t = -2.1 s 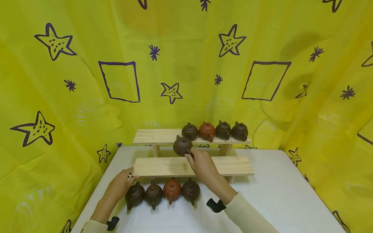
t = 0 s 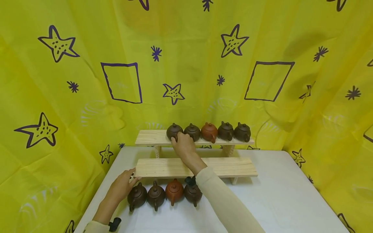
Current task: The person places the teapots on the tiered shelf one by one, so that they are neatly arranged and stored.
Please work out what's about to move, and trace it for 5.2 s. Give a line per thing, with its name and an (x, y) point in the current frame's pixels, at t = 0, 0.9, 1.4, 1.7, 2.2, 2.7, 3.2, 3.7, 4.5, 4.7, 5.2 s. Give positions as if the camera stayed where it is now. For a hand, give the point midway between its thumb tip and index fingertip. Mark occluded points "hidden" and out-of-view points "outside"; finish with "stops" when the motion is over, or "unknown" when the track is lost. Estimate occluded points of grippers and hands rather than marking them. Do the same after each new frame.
dark brown clay teapot: (192, 192) (192, 192) (192, 192) (193, 193) (194, 194) (194, 195) (201, 195) (220, 180) (244, 164) stops
right hand: (177, 140) (192, 183) (198, 201) (202, 202) (204, 204) (203, 205) (212, 206) (229, 193) (253, 174) stops

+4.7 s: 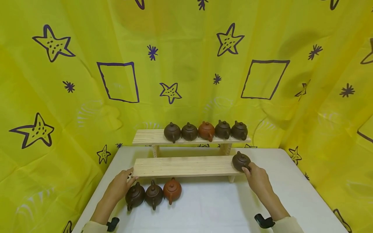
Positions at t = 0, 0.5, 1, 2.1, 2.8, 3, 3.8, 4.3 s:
red-orange clay teapot: (172, 190) (172, 190) (172, 190) (172, 190) (173, 194) (172, 194) (175, 198) (185, 201)
right hand: (249, 171) (248, 171) (243, 186) (176, 206) (184, 204) (182, 203) (186, 207) (197, 210)

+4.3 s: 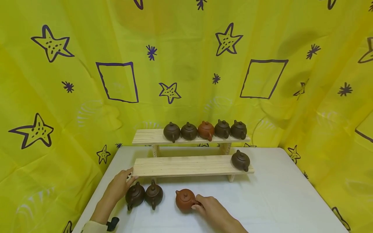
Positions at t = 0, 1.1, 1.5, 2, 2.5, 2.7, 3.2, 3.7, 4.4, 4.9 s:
red-orange clay teapot: (185, 200) (220, 161) stops
right hand: (197, 209) (228, 172) (230, 170) (229, 170) (227, 179) (220, 188) (194, 201) (166, 210) (165, 210) (164, 203)

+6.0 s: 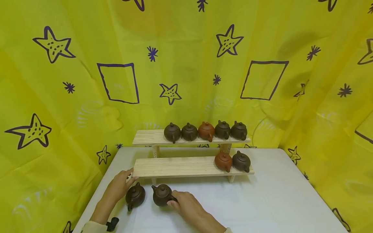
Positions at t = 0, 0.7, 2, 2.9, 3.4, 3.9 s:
dark brown clay teapot: (163, 195) (185, 167) (206, 160) stops
right hand: (172, 205) (193, 179) (211, 169) (206, 183) (178, 201) (142, 216)

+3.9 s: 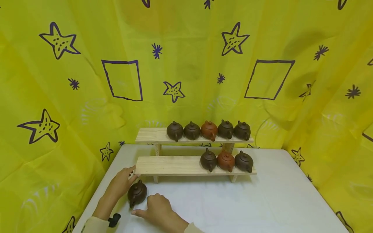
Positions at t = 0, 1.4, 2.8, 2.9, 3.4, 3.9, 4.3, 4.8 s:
dark brown clay teapot: (137, 193) (137, 195) (152, 199) (154, 197) (170, 176) (184, 164) (188, 162) hidden
right hand: (144, 213) (145, 203) (161, 208) (164, 207) (178, 187) (190, 173) (193, 170) unknown

